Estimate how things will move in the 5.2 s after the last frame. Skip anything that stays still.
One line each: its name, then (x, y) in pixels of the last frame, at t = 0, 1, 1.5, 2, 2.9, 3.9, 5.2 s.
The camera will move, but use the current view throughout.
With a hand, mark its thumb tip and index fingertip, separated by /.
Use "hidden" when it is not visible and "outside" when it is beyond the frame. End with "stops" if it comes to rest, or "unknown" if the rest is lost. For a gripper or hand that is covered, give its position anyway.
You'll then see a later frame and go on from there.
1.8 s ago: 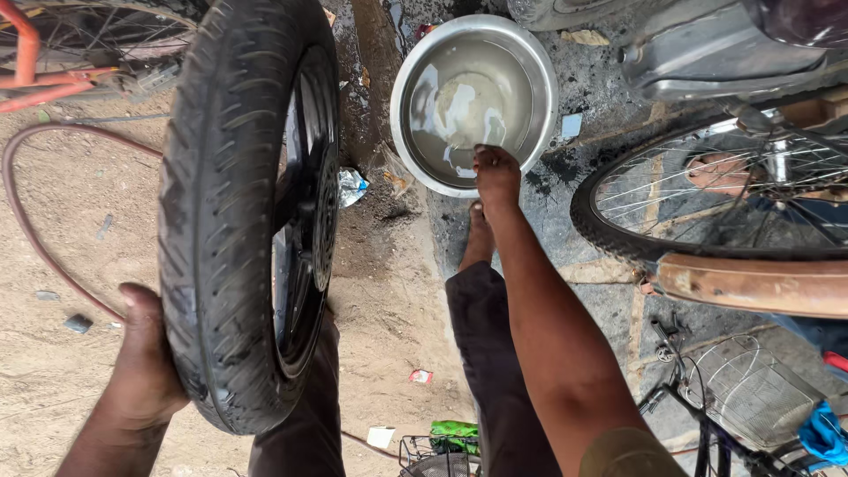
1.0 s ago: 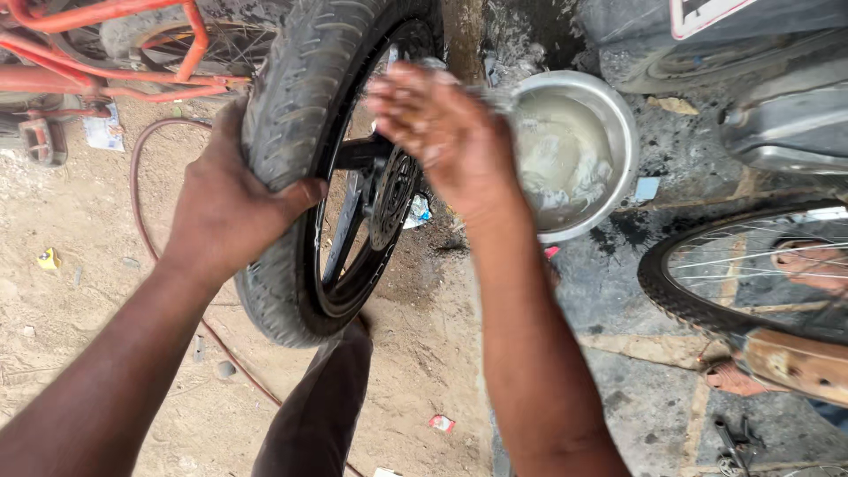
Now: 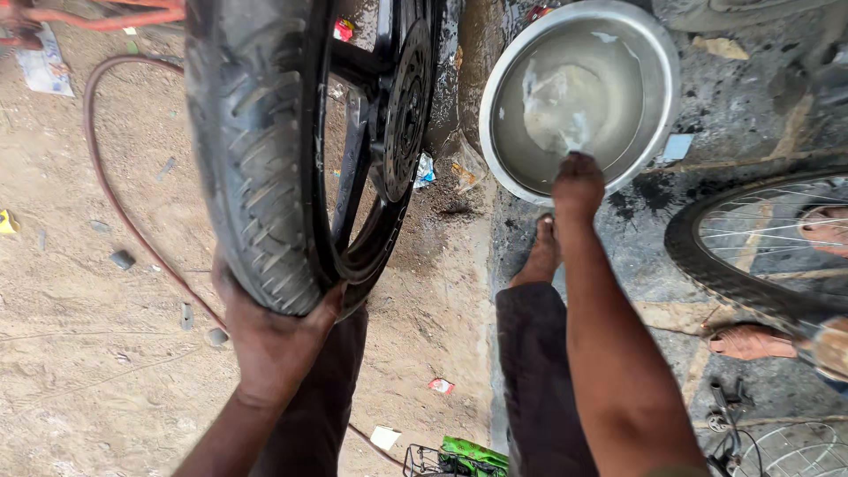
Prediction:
black motorcycle wheel with tire: (318, 126) (330, 228) (261, 266) (273, 281) (273, 268) (313, 328) (333, 388)
left hand: (345, 292)/(232, 238) (314, 144)/(216, 65) (288, 390)/(212, 325) (241, 377)/(155, 313) (226, 221)/(176, 165) (313, 437)/(202, 335) outside/(296, 388)
right hand: (568, 153)/(567, 148) (388, 361)/(378, 337) (320, 356)/(300, 336) (542, 218)/(534, 204) (295, 415)/(294, 373) (553, 247)/(540, 238) (428, 466)/(383, 450)

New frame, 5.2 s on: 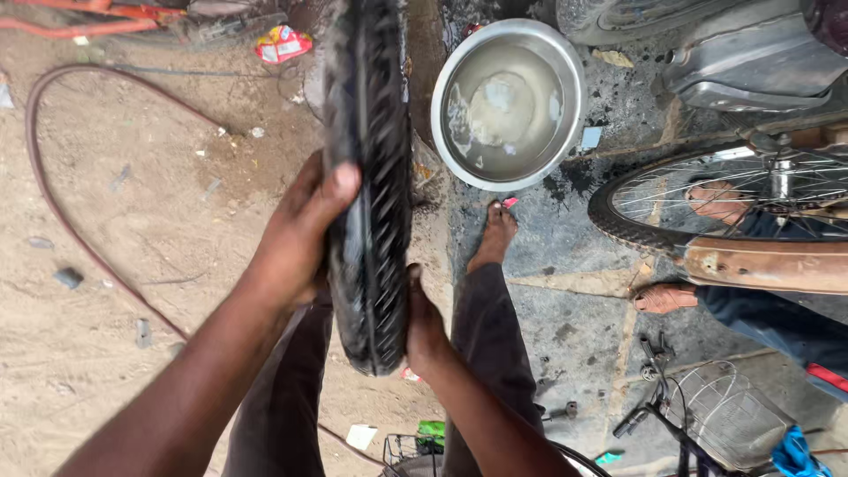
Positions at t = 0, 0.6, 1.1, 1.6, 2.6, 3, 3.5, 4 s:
black motorcycle wheel with tire: (368, 179) (460, 221) (569, 232) (571, 237) (560, 212) (548, 209) (539, 210) (534, 238)
reddish air hose with brass nozzle: (32, 146) (32, 146) (257, 275) (259, 281) (302, 232) (280, 231) (260, 228) (164, 348)
left hand: (352, 179)/(354, 148) (348, 261)/(341, 254) (241, 130)/(237, 120) (383, 312)/(381, 307) (449, 284)/(451, 266) (449, 284)/(447, 274) (446, 286)/(443, 275) (378, 323)/(372, 321)
right hand: (425, 274)/(383, 284) (483, 293)/(569, 228) (645, 326)/(737, 301) (612, 287)/(706, 239) (573, 270)/(657, 208) (568, 271)/(648, 208) (559, 276)/(643, 210) (557, 314)/(647, 260)

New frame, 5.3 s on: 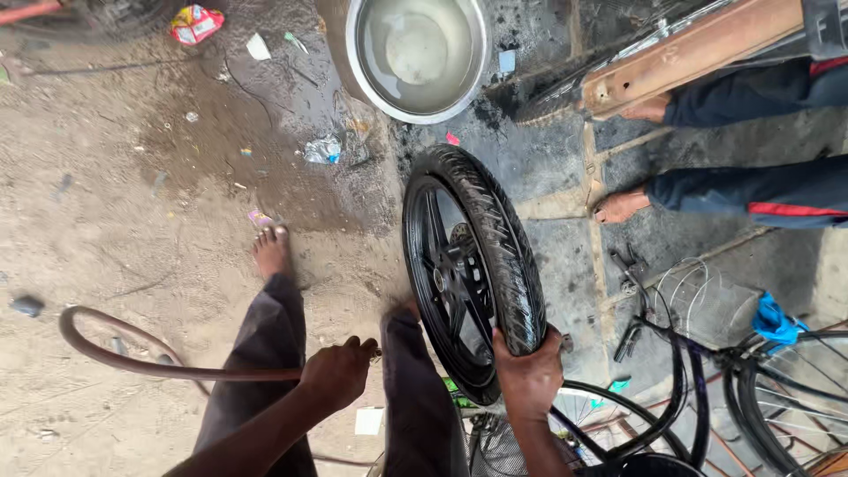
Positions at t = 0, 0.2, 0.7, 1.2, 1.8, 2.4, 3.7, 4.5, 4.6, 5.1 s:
black motorcycle wheel with tire: (470, 272) (467, 260) (485, 243) (498, 194) (502, 231) (486, 245) (543, 224) (538, 217) stops
reddish air hose with brass nozzle: (86, 348) (99, 332) (58, 339) (70, 313) (50, 312) (52, 325) (246, 234) (300, 247) (303, 243) (315, 241)
left hand: (365, 350)/(370, 336) (357, 353)/(362, 340) (323, 360)/(331, 351) (337, 351)/(341, 342) (323, 359)/(328, 346) (317, 360)/(330, 345) (441, 310)/(462, 292) (505, 289)/(492, 295) (507, 288)/(483, 302) (518, 288)/(499, 304)
right hand: (493, 322)/(542, 316) (489, 307)/(541, 294) (527, 292)/(561, 282) (502, 289)/(565, 271) (522, 247)/(583, 231) (501, 318)/(553, 305) (562, 280)/(615, 285) (572, 268)/(573, 274) stops

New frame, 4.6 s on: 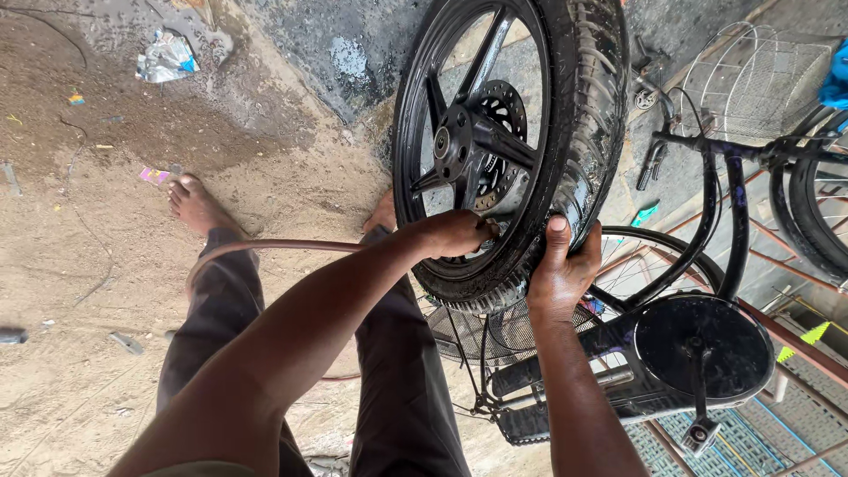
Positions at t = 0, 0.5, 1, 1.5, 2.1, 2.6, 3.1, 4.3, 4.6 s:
black motorcycle wheel with tire: (506, 143) (511, 138) (512, 140) (508, 136) (521, 137) (528, 137) (523, 134) (527, 121) (539, 128)
reddish air hose with brass nozzle: (232, 246) (240, 244) (239, 244) (232, 227) (123, 273) (198, 211) (249, 242) (257, 223) (167, 230)
left hand: (494, 231)/(470, 250) (504, 233)/(486, 253) (504, 236)/(484, 252) (479, 206)/(458, 221) (376, 274)/(353, 271) (413, 232)/(442, 209) (488, 225)/(494, 200) (487, 225)/(481, 217) (386, 210)/(385, 189)
right hand: (557, 217)/(566, 209) (561, 217)/(573, 207) (559, 221)/(572, 205) (551, 213)/(597, 210) (588, 177)/(655, 167) (544, 217)/(631, 201) (534, 217)/(628, 197) (519, 212)/(613, 188) (539, 204)/(649, 190)

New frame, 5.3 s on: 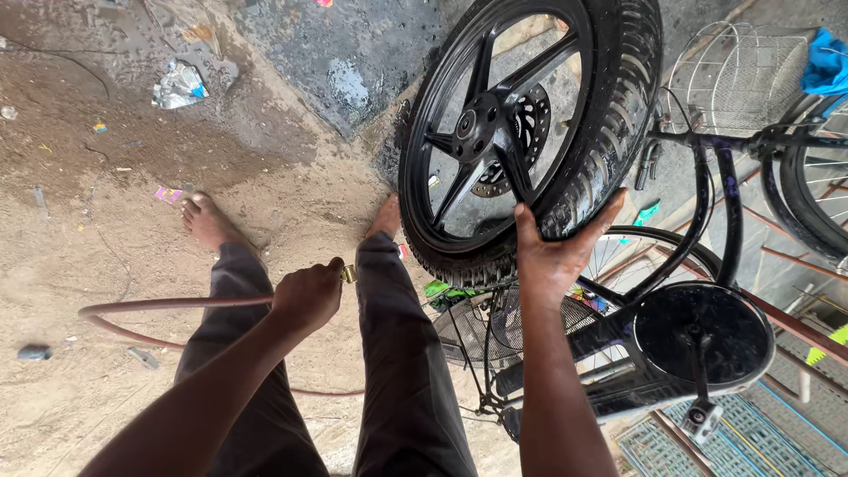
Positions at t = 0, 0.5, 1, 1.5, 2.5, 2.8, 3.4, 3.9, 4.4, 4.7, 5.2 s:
black motorcycle wheel with tire: (527, 135) (537, 114) (582, 87) (524, 104) (559, 77) (558, 88) (567, 103) (570, 70) (618, 126) (578, 90) (597, 100)
reddish air hose with brass nozzle: (126, 306) (137, 308) (129, 329) (192, 266) (542, 108) (527, 117) (550, 149) (581, 124) (587, 122) (568, 107) (585, 143)
left hand: (336, 277)/(336, 268) (340, 280)/(340, 268) (335, 288)/(334, 275) (387, 260)/(382, 247) (593, 153)/(549, 87) (600, 68)/(547, 33) (616, 107)/(569, 81) (592, 154)/(590, 89) (579, 206)/(581, 128) (569, 153)/(569, 88) (602, 145)/(600, 88)
right hand: (523, 201)/(631, 193) (558, 146)/(667, 132) (553, 170)/(603, 172) (529, 149)/(573, 144) (530, 157)/(475, 151) (589, 96)/(526, 97) (594, 77)/(535, 80) (511, 170)/(470, 171) (669, 129)/(603, 99) (519, 181)/(497, 154) (552, 171)/(510, 144)

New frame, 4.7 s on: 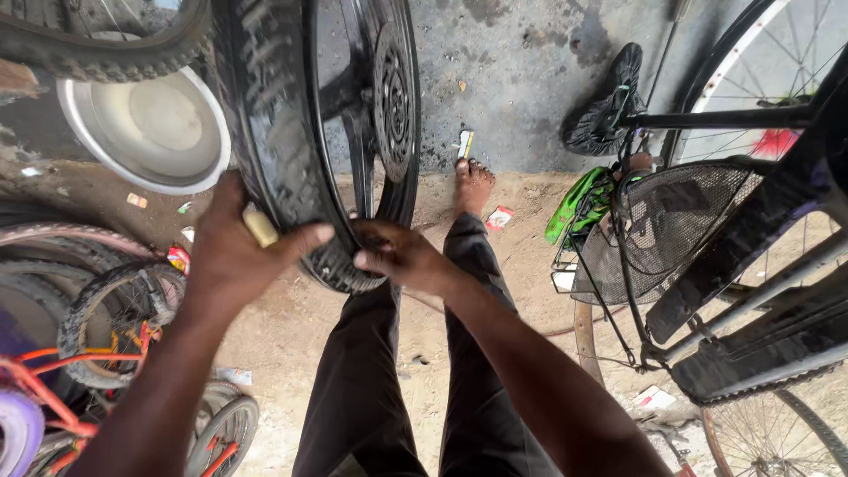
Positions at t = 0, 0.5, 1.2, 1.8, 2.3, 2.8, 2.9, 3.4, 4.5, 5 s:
black motorcycle wheel with tire: (321, 119) (328, 121) (329, 130) (311, 120) (329, 139) (291, 141) (292, 133) (283, 152) (331, 142) (332, 138)
reddish air hose with brass nozzle: (260, 225) (285, 252) (316, 266) (292, 279) (304, 291) (301, 310) (295, 303) (300, 345) (235, 348) (265, 303)
left hand: (324, 234)/(266, 184) (326, 209)/(270, 164) (365, 275)/(324, 203) (310, 221)/(284, 183) (362, 280)/(289, 210) (348, 294)/(282, 254) (343, 291)/(279, 253) (320, 251)/(257, 204) (338, 275)/(334, 254) (368, 240)/(370, 212)
right hand: (361, 254)/(354, 220) (357, 236)/(339, 216) (353, 163)/(349, 139) (366, 251)/(343, 233) (344, 207)/(327, 189) (366, 286)/(353, 251) (363, 281)/(351, 256) (381, 288)/(395, 220) (381, 252)/(448, 222) (374, 264)/(435, 239)

